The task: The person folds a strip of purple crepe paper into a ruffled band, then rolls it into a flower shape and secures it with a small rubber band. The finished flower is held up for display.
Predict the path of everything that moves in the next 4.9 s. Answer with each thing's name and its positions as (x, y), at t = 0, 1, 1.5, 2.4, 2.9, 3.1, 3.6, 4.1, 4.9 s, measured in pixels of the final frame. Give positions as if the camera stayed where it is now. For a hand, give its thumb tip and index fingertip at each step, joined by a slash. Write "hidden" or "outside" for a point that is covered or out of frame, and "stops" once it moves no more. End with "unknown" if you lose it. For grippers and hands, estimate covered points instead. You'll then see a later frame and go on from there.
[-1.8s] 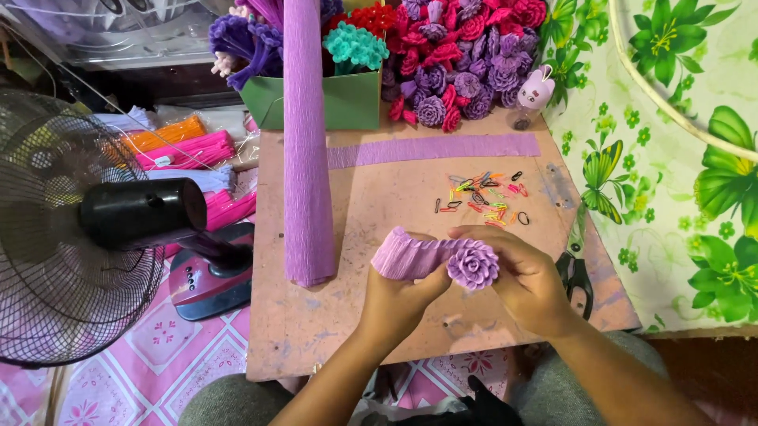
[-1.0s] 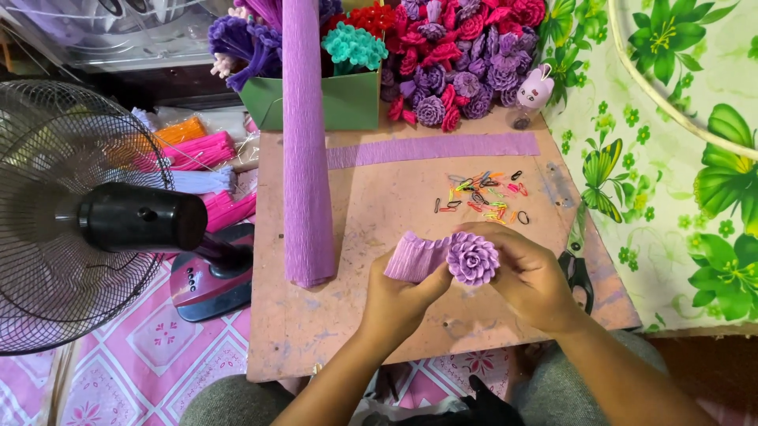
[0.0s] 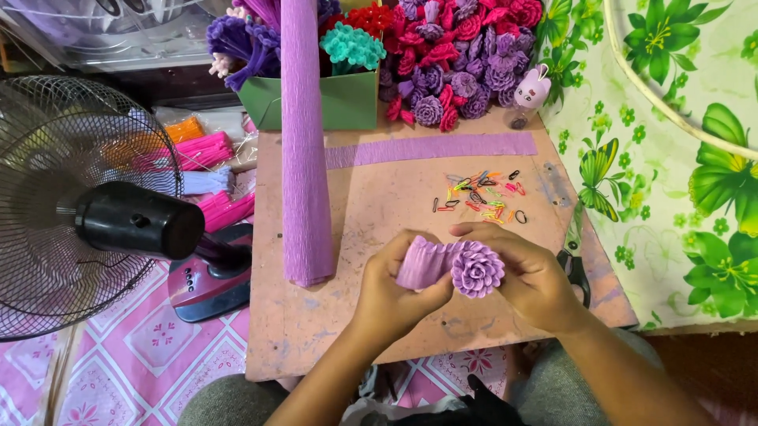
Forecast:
purple crepe paper flower: (470, 267) (477, 261) (476, 260) (472, 259) (447, 278) (439, 278) (453, 288) (452, 276) (506, 284)
left hand: (454, 276)/(442, 256) (454, 259)/(448, 253) (448, 259)/(455, 247) (458, 264)/(453, 236) (468, 280)/(463, 253) (449, 270)/(463, 250) (467, 289)/(471, 269) (459, 274)/(472, 264) (490, 293)/(485, 282)
right hand: (477, 264)/(462, 259) (477, 270)/(465, 260) (482, 273)/(461, 237) (495, 257)/(473, 233) (463, 284)/(458, 275) (457, 294)/(454, 283) (460, 301)/(467, 302) (454, 298)/(476, 304) (489, 283)/(493, 263)

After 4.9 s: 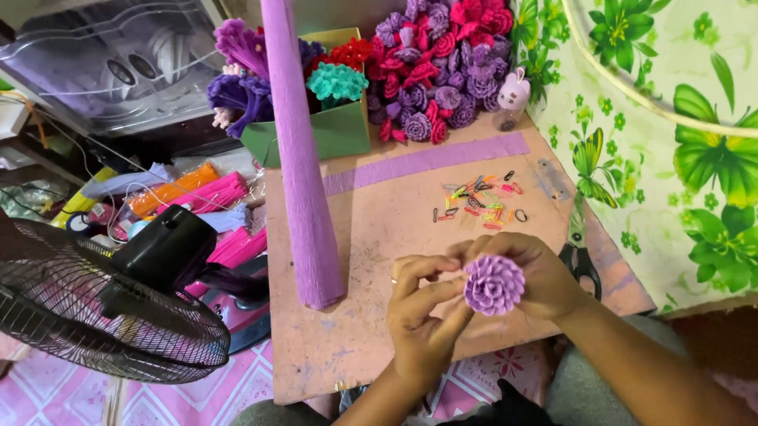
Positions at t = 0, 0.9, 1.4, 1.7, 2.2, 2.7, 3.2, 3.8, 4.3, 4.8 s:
purple crepe paper flower: (493, 285) (477, 276) (395, 237) (409, 241) (394, 232) (435, 249) (429, 247) (413, 241) (429, 248) (430, 244)
round black rubber band: (520, 215) (520, 215) (520, 215) (520, 215) (520, 215) (523, 216) (532, 192) (541, 191) (548, 190) (548, 190)
small black rubber band: (509, 175) (509, 175) (509, 175) (509, 175) (509, 175) (509, 175) (509, 175) (509, 178) (449, 238) (439, 253)
left hand: (476, 295)/(469, 285) (467, 283)/(459, 279) (389, 255)/(384, 247) (401, 254)/(395, 247) (392, 245)/(385, 242) (424, 255)/(427, 250) (419, 256)/(424, 250) (403, 251)/(410, 245) (425, 256)/(429, 248) (435, 257)/(434, 248)
right hand: (480, 286)/(479, 266) (460, 280)/(466, 259) unknown

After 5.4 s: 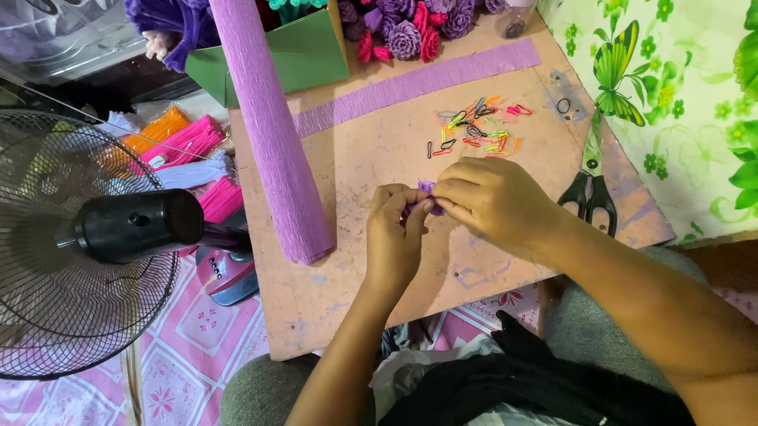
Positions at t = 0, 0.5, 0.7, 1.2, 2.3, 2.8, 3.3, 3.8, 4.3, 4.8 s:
purple crepe paper flower: (426, 196) (424, 199) (425, 196) (429, 197) (428, 192) (445, 206) (407, 179) (469, 242) (449, 209) (420, 185)
small black rubber band: (431, 196) (418, 201) (414, 202) (401, 183) (377, 194) (400, 229) (383, 218) (406, 199) (368, 216) (399, 213)
left hand: (425, 201)/(425, 201) (422, 201)/(417, 202) (423, 200)/(419, 200) (429, 202)/(428, 191) (421, 199)/(417, 191) (433, 219)/(436, 213) (393, 195)/(382, 190) (445, 246)/(445, 227) (447, 228)/(446, 231) (413, 208)/(402, 198)
right hand: (436, 196)/(438, 196) (482, 147)/(478, 131) (469, 165)/(459, 142) (452, 177)/(450, 172) (493, 171)/(471, 145) (455, 260)/(425, 179) (455, 194)/(462, 206) (502, 164)/(466, 126) (451, 230)/(432, 173) (487, 208)/(437, 152)

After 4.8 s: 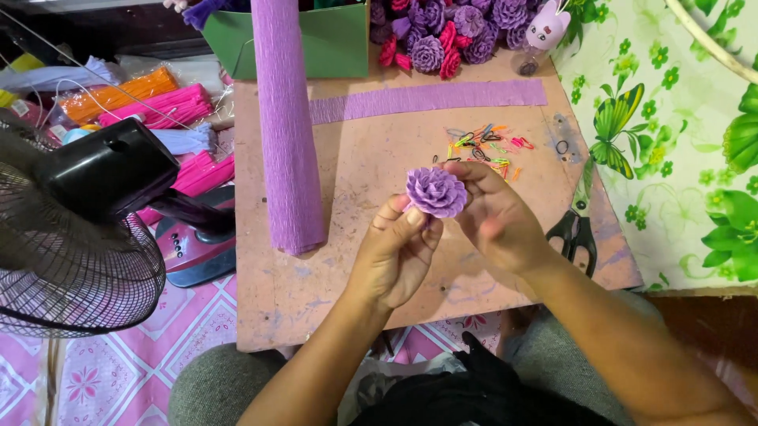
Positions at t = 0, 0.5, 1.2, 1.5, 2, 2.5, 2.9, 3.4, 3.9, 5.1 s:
purple crepe paper flower: (435, 192) (479, 248) (438, 190) (456, 224) (444, 196) (440, 192) (459, 222) (465, 240) (459, 221) (446, 218)
small black rubber band: (471, 205) (473, 209) (464, 190) (462, 188) (459, 189) (456, 191) (460, 196) hidden hidden hidden
left hand: (424, 214)/(414, 202) (463, 261)/(461, 260) (435, 206)/(422, 204) (444, 232)/(450, 241) (431, 214)/(421, 205) (441, 208)/(428, 204) (447, 231)/(449, 217) (453, 234)/(459, 218) (450, 212)/(453, 192) (455, 228)/(449, 197)
right hand: (499, 226)/(451, 165) (461, 191)/(452, 194) (449, 224)/(448, 163) (453, 212)/(449, 180) (481, 181)/(459, 175) (439, 225)/(447, 170) (461, 215)/(452, 197) (479, 219)/(468, 212) (466, 203)/(464, 199) (470, 220)/(466, 211)

